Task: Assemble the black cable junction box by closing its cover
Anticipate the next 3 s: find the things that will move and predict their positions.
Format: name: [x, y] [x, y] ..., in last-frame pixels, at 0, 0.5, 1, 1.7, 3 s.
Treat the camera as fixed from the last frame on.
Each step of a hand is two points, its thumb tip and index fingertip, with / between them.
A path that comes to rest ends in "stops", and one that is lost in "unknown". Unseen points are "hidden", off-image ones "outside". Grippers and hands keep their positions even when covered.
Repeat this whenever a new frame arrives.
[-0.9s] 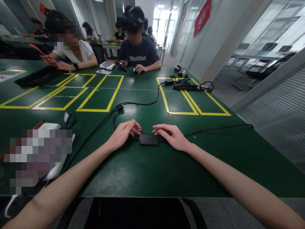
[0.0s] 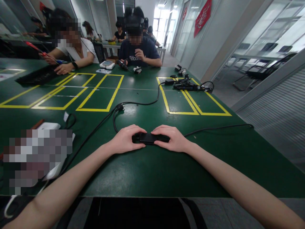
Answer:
black junction box cover: [149, 137] [149, 136] [150, 138] [151, 140] [157, 139]
black junction box base: [149, 142] [149, 141] [150, 142] [151, 144] [157, 144]
left hand: [144, 145]/[146, 135] [145, 144]/[147, 133] [146, 143]/[148, 138] [149, 147]/[146, 145] [153, 145]/[153, 136]
right hand: [154, 143]/[150, 136] [152, 144]/[149, 134] [152, 145]/[149, 137] [152, 147]/[151, 140] [155, 147]/[156, 141]

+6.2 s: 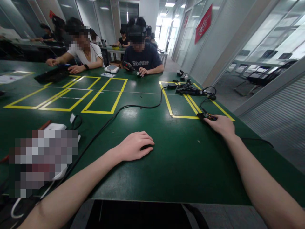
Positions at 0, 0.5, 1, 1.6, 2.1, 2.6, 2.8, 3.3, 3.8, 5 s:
black junction box cover: hidden [160, 137] [159, 135] [159, 134] [156, 131] stops
black junction box base: [195, 129] [162, 152] [159, 156] [158, 156] [158, 154] [158, 154] [157, 151] stops
circuit board with black power cable: [201, 126] [163, 145] [162, 146] [160, 143] [160, 142] [157, 142] [157, 140] [157, 138] [157, 139] [157, 146]
left hand: [153, 148]/[155, 147] [156, 150]/[159, 140] [155, 157]/[160, 137] [153, 150]/[155, 140] [153, 146]/[154, 136] [151, 141]/[152, 136] [151, 141]/[150, 137] [149, 138]/[149, 136] [149, 139]/[147, 139] [148, 145]/[148, 146]

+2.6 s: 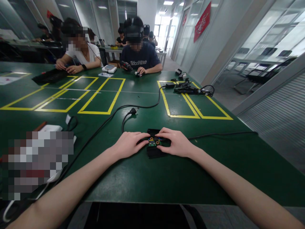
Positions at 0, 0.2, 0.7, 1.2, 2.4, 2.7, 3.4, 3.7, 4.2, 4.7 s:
black junction box base: [155, 153] [154, 151] [154, 150] stops
left hand: [148, 142]/[150, 136] [148, 141]/[148, 137] [146, 138]/[146, 137] [146, 140]/[144, 140] [145, 146]/[145, 146] [144, 144]/[142, 149] [144, 147]/[143, 148] [143, 143]/[143, 144] [143, 144]/[143, 140] [143, 144]/[144, 138]
right hand: [158, 147]/[153, 138] [156, 145]/[152, 138] [164, 139]/[160, 136] [162, 141]/[157, 138] [164, 146]/[163, 147] [162, 153]/[165, 149] [158, 135]/[157, 127] [159, 139]/[158, 130] [159, 140]/[163, 136] [160, 139]/[163, 137]

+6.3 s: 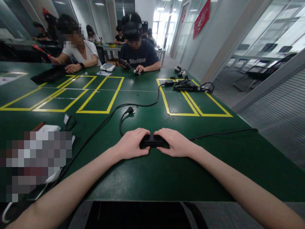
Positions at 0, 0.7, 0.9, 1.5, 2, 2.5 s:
black junction box cover: [153, 139] [154, 143] [154, 143] [154, 144] [154, 146] [150, 147]
black junction box base: [153, 145] [154, 147] [154, 147] [154, 148] [154, 150] [150, 152]
left hand: [147, 147]/[149, 138] [149, 148]/[148, 145] [151, 150]/[151, 143] [152, 150]/[146, 146] [154, 151]/[151, 143] [155, 157]/[145, 150]

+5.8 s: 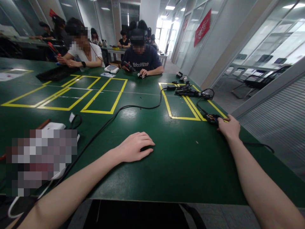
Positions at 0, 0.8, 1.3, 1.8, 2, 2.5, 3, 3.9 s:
black junction box cover: hidden hidden hidden [156, 141] [156, 136] [154, 135] [153, 130] [153, 130]
black junction box base: hidden hidden [169, 131] [159, 162] [160, 160] [156, 155] stops
circuit board with black power cable: hidden hidden [172, 128] [157, 153] [156, 150] [155, 149] [155, 147] [153, 139]
left hand: [153, 150]/[155, 148] [153, 151]/[154, 149] [152, 148]/[154, 146] [154, 163]/[156, 148] [153, 165]/[158, 141] [149, 152]/[153, 143] [148, 147]/[151, 146] [146, 138]/[149, 134]

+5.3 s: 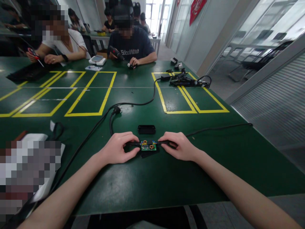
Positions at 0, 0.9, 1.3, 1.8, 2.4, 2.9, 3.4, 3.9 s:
black junction box cover: [147, 129] [147, 129] [147, 129] [147, 129] [147, 129] [147, 135] stops
left hand: [138, 148]/[139, 145] [136, 147]/[137, 147] [134, 147]/[135, 148] [136, 147]/[137, 150] [136, 139]/[140, 135] [138, 138]/[140, 135] [139, 138]/[140, 130] [139, 138]/[140, 131]
right hand: [162, 144]/[159, 144] [160, 146]/[157, 145] [160, 146]/[156, 145] [156, 151]/[153, 145] [157, 139]/[152, 133] [155, 138]/[153, 137] [157, 139]/[151, 132] [157, 139]/[152, 133]

